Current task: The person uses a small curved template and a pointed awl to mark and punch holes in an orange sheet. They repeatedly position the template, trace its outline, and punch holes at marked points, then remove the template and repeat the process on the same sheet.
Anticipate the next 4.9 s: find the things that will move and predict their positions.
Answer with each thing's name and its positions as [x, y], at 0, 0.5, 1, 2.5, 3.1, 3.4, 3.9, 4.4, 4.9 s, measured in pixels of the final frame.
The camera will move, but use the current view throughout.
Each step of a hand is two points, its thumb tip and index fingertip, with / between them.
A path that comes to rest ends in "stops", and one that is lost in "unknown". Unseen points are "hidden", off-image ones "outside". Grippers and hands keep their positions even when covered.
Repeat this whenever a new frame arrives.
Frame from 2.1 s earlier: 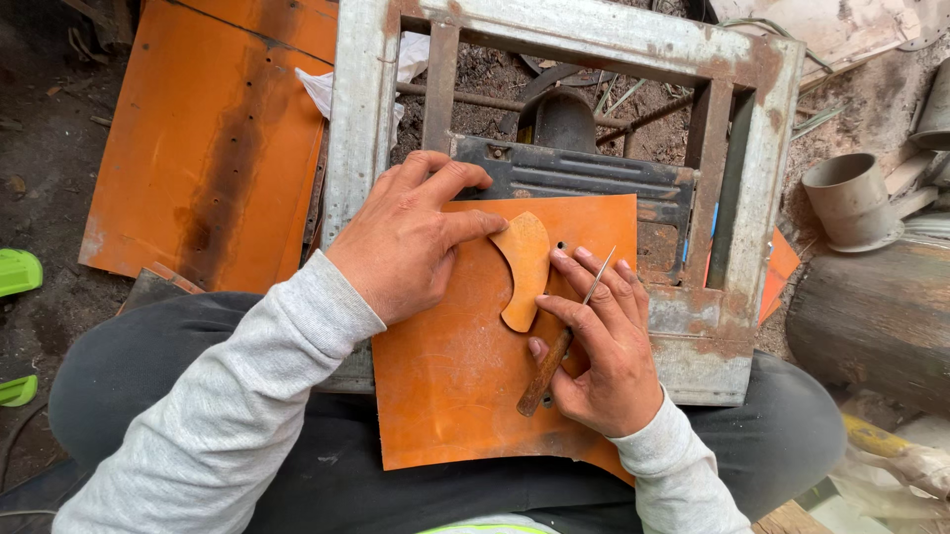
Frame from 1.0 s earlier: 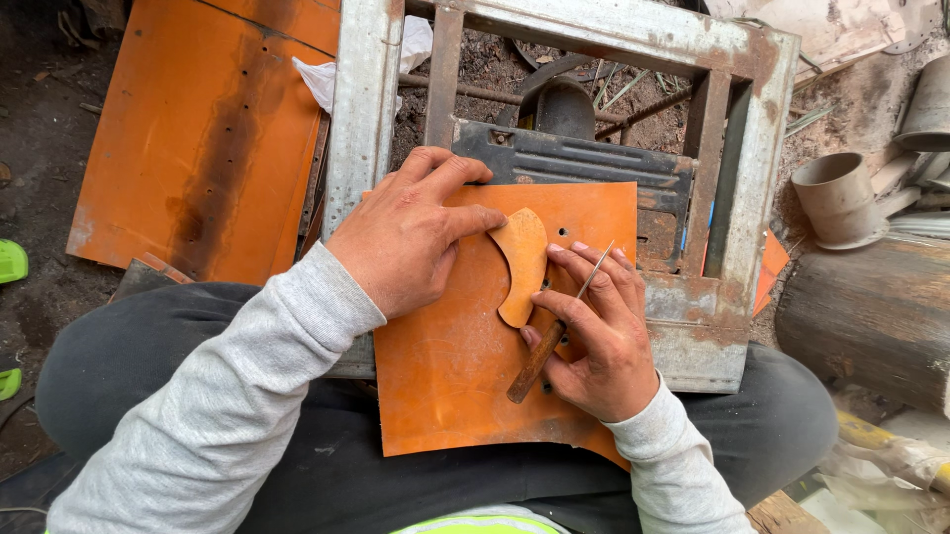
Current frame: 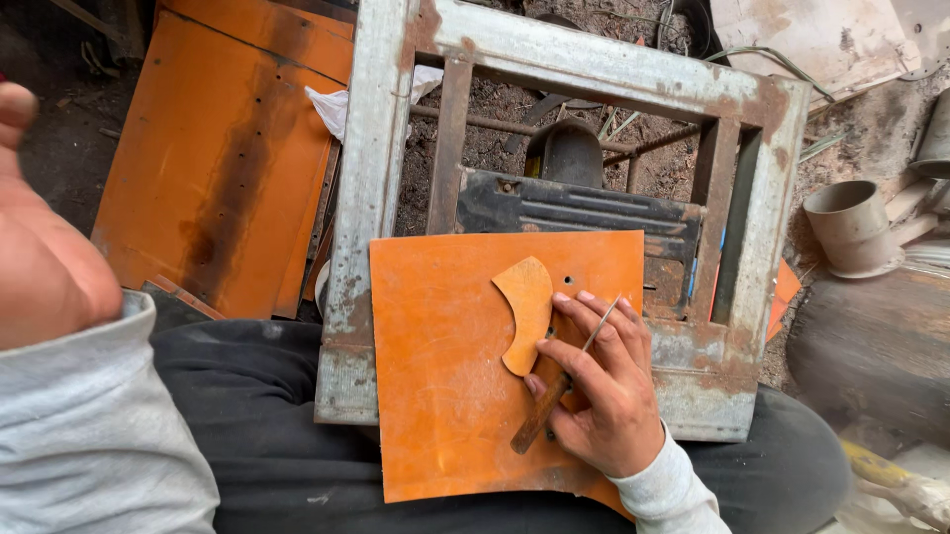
wooden-handled awl: [558, 389] [561, 386] [606, 394] [570, 404] [570, 397] [570, 398] [570, 397] [717, 393] [650, 287]
orange sheet with four holes and a curved edge: [497, 368] [499, 368] [513, 373] [502, 385] [502, 383] [500, 381] [501, 377] [505, 383] [508, 392]
left hand: outside/[8, 119] [428, 274]/[465, 254] [454, 307]/[486, 277] [467, 312]/[492, 281] [463, 311]/[490, 280] [457, 301]/[489, 261] [488, 339]/[513, 301] [501, 387]/[526, 334] [503, 392]/[528, 336]
right hand: [534, 381]/[543, 346] [535, 381]/[542, 347] [572, 368]/[593, 353] [531, 391]/[558, 367] [528, 390]/[557, 364] [527, 390]/[554, 362] [527, 387]/[554, 358] [682, 340]/[643, 320] [611, 270]/[589, 280]

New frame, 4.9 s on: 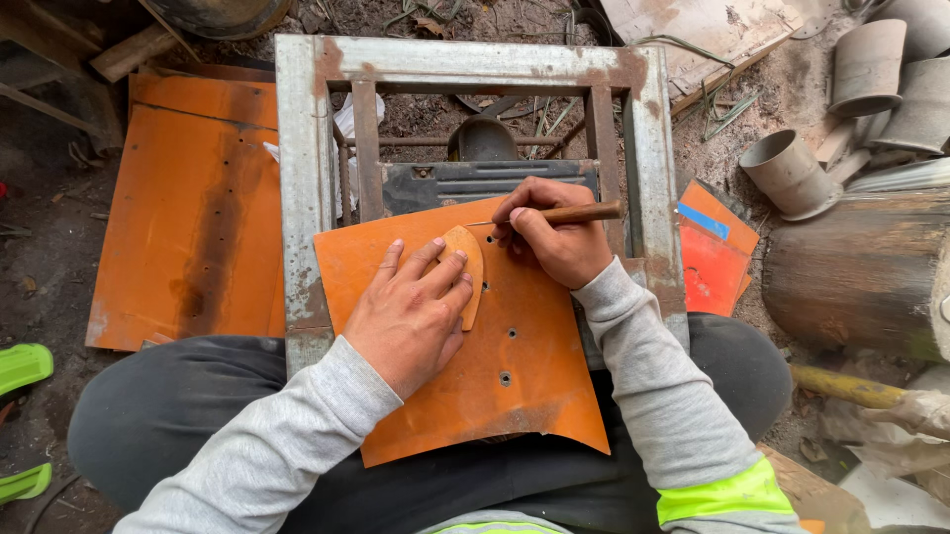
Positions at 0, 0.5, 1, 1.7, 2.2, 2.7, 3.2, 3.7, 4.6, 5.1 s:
small curved orange template: [468, 271] [471, 274] [471, 275] [472, 275] [471, 277] [473, 274] [473, 275] [459, 253] [450, 242] [471, 257]
wooden-handled awl: [552, 217] [552, 232] [554, 329] [528, 395] [537, 409] [489, 416] [520, 411] [554, 156] [479, 148] [625, 115]
left hand: [454, 334]/[464, 280] [458, 329]/[467, 281] [458, 332]/[468, 282] [458, 331]/[467, 285] [444, 307]/[457, 294] [456, 312]/[459, 291] [449, 309]/[463, 285] [476, 313]/[473, 280] [481, 302]/[473, 286] [467, 305]/[466, 275]
right hand: [517, 209]/[503, 223] [518, 226]/[502, 233] [527, 297]/[508, 294] [506, 359]/[496, 350] [503, 383]/[491, 368] [467, 378]/[457, 356] [494, 376]/[486, 364] [511, 191]/[508, 189] [447, 195]/[457, 201] [556, 150]/[556, 154]

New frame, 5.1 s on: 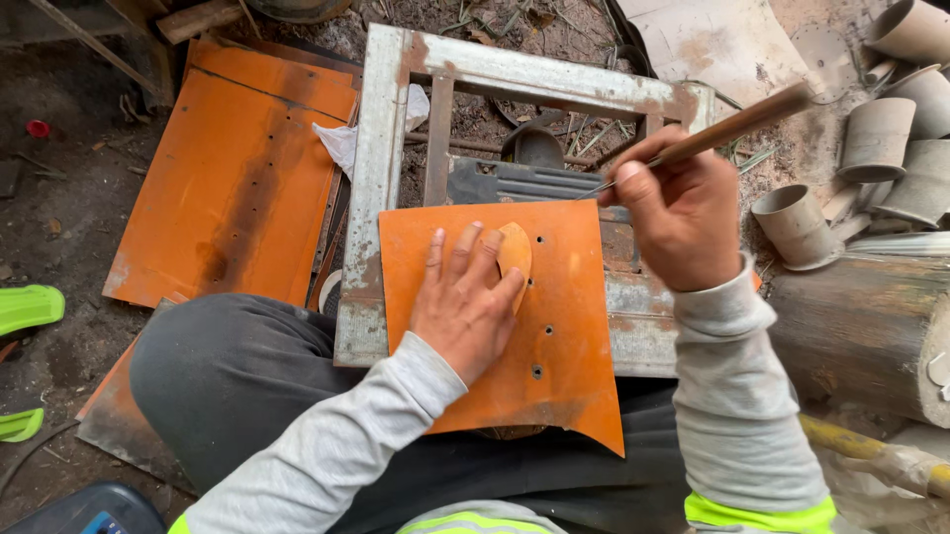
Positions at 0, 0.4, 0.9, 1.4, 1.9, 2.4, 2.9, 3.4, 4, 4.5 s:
small curved orange template: [515, 258] [504, 265] [500, 261] [499, 271] [501, 265] [514, 270] [419, 308] [405, 383] [438, 371] [462, 265]
wooden-handled awl: [695, 144] [552, 229] [534, 236] [517, 223] [548, 291] [647, 299] [608, 339] [578, 357] [584, 389] [597, 408]
orange sheet with four holes and a curved edge: [499, 316] [494, 326] [494, 327] [495, 323] [491, 324] [494, 325] [497, 326] [485, 325] [514, 310] [547, 277]
left hand: [504, 303]/[508, 275] [501, 310]/[484, 238] [499, 316]/[483, 237] [503, 317]/[478, 230] [501, 314]/[477, 230] [492, 314]/[488, 298] [402, 358]/[391, 320] [379, 410]/[386, 395] [415, 391]/[420, 374] [440, 274]/[445, 256]
right hand: [626, 167]/[623, 171] [520, 264]/[518, 258] [507, 272]/[509, 268] [502, 257]/[501, 249] [515, 280]/[510, 269] [603, 287]/[595, 281] [587, 295]/[582, 291] [574, 332]/[564, 312] [598, 367]/[595, 326] [593, 373]/[600, 343]

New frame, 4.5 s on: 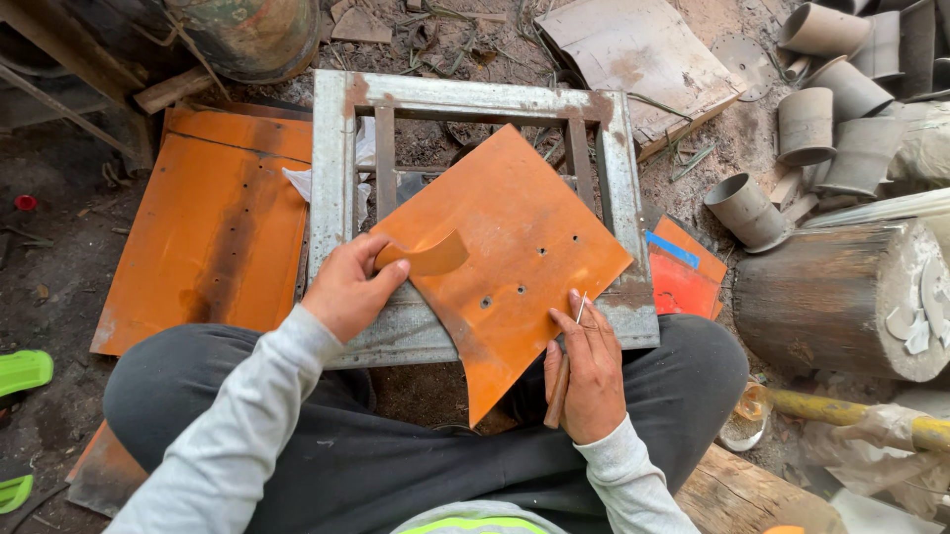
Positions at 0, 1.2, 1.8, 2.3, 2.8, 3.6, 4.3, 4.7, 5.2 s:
small curved orange template: [426, 260] [487, 308] [488, 311] [483, 318] [484, 319] [484, 319] [492, 311] stops
wooden-handled awl: [563, 374] [516, 371] [516, 373] [513, 387] [512, 385] [512, 383] [536, 380] stops
orange sheet with four holes and a curved edge: [502, 260] [516, 219] stops
left hand: [406, 268]/[411, 254] [489, 301]/[481, 321] [448, 292]/[454, 270] [453, 296]/[455, 278] [445, 288]/[455, 277] [424, 270]/[431, 252] [452, 315]/[429, 297] [454, 315]/[432, 297] [451, 310]/[437, 298]
right hand: [557, 343]/[557, 312] [504, 335]/[504, 306] [491, 361]/[500, 320] [494, 374]/[491, 336] [504, 372]/[492, 335] [505, 369]/[491, 334] [516, 349]/[515, 326] [518, 344]/[515, 322] [527, 338]/[521, 321]

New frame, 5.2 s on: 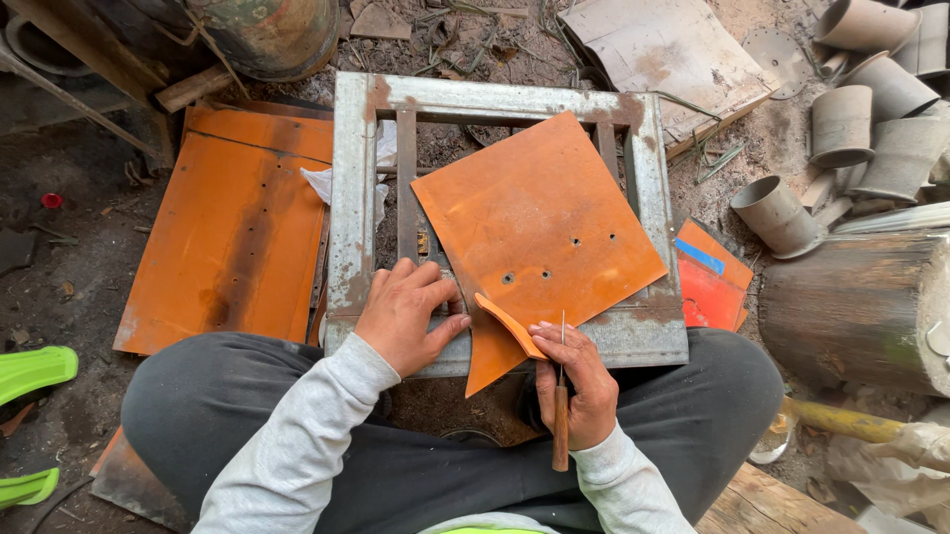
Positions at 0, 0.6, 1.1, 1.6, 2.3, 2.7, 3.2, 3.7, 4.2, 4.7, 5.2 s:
small curved orange template: [511, 326] [508, 328] [510, 333] [591, 347] [581, 360] [572, 340] [568, 331] [572, 328] [571, 335] [588, 304] [525, 320]
wooden-handled awl: [561, 399] [564, 401] [581, 392] [666, 392] [636, 390] [621, 348] [613, 334] [622, 326] [617, 340] [654, 326] [579, 396]
orange sheet with four holes and a curved edge: [534, 231] [534, 231] [534, 231] [533, 232] [540, 233] [483, 249] [444, 266] [445, 269] [444, 268] stops
left hand: [465, 324]/[450, 312] [471, 329]/[446, 317] [456, 329]/[443, 309] [431, 194]/[423, 165] [436, 199]/[426, 167] [384, 273]/[359, 234] [351, 352]/[329, 322] [345, 340]/[328, 316] [326, 330]/[319, 311] [327, 342]/[314, 314] [298, 333]/[285, 312]
right hand: [544, 356]/[539, 338] [549, 353]/[543, 336] [557, 348]/[549, 336] [640, 347]/[622, 340] [618, 345]/[608, 347] [596, 311]/[587, 312] [575, 300]/[566, 309] [585, 290]/[568, 293] [582, 306]/[566, 306] [619, 282]/[602, 277] [551, 366]/[541, 354]

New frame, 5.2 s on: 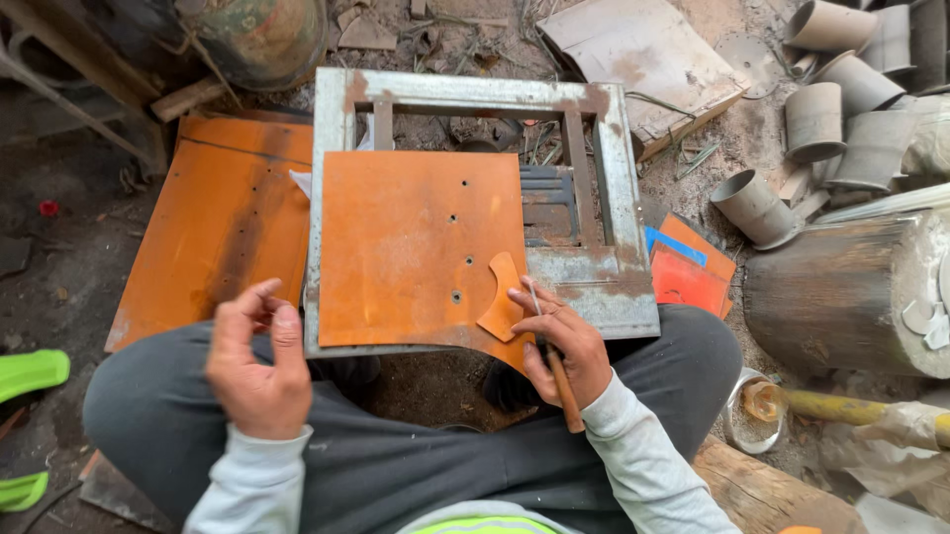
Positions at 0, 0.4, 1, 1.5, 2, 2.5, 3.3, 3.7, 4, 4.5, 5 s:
wooden-handled awl: [557, 368] [551, 348] [546, 354] [553, 350] [553, 347] [548, 352] [538, 358] [533, 361] stops
left hand: [287, 300]/[276, 281] [276, 154]/[275, 141] [330, 196]/[333, 168] [318, 184]/[327, 171] [311, 187]/[316, 150] [311, 194]/[316, 153] stops
right hand: [530, 341]/[520, 328] [514, 331]/[523, 297] [506, 347]/[515, 306] [527, 330]/[521, 301] [536, 325]/[522, 304] [514, 327]/[524, 309] [499, 348]/[512, 316] stops

